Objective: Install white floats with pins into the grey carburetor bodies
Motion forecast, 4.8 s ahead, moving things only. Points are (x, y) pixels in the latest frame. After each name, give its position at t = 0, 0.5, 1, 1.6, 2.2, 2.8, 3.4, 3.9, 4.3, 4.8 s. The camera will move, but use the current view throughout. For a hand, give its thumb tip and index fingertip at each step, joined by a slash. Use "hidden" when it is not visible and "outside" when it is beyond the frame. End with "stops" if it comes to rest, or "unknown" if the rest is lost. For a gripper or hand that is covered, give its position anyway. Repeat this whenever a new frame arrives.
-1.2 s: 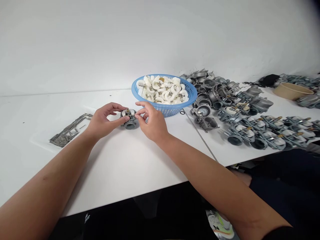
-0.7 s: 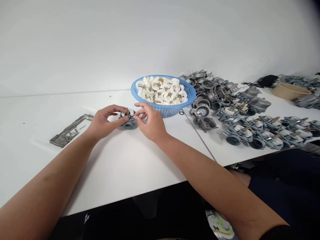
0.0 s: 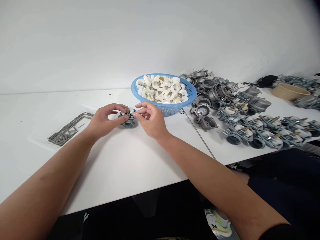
left hand: (130, 117)/(126, 114) (129, 117)/(127, 105) (129, 117)/(128, 110) (130, 116)/(128, 108) (129, 116)/(128, 108) (129, 116)/(128, 108) (129, 117)/(127, 105) (130, 117)/(128, 110) (130, 117)/(127, 105) (129, 117)/(127, 102)
right hand: (135, 114)/(136, 108) (133, 115)/(136, 111) (133, 116)/(139, 117) (134, 115)/(139, 117) (132, 114)/(140, 117) (134, 115)/(138, 118) (134, 115)/(137, 116) (134, 116)/(136, 110) (134, 116)/(136, 113) (136, 119)/(133, 118)

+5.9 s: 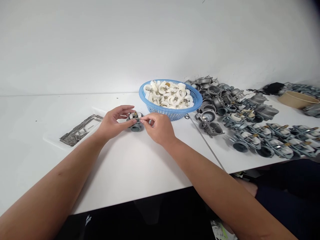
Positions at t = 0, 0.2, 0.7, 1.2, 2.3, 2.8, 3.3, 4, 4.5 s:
left hand: (138, 120)/(134, 107) (138, 120)/(133, 110) (137, 122)/(134, 109) (137, 121)/(134, 112) (138, 121)/(133, 114) (138, 122)/(133, 114) (137, 120)/(135, 114) (138, 123)/(135, 114) (138, 127)/(137, 114)
right hand: (142, 120)/(140, 123) (142, 121)/(139, 123) (139, 121)/(140, 121) (143, 120)/(140, 118) (143, 120)/(144, 107) (144, 121)/(141, 110) (142, 124)/(143, 110) (133, 133)/(143, 112) (134, 136)/(140, 119)

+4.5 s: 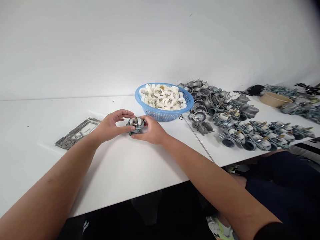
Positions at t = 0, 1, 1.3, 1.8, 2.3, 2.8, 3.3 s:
left hand: (135, 128)/(133, 116) (134, 127)/(133, 121) (133, 127)/(133, 121) (133, 127)/(132, 120) (132, 129)/(132, 118) (138, 129)/(138, 116) (143, 127)/(132, 126)
right hand: (131, 137)/(137, 121) (133, 139)/(134, 121) (134, 139)/(134, 121) (133, 139)/(134, 121) (132, 141)/(134, 121) (130, 140)/(139, 122) (132, 136)/(143, 120)

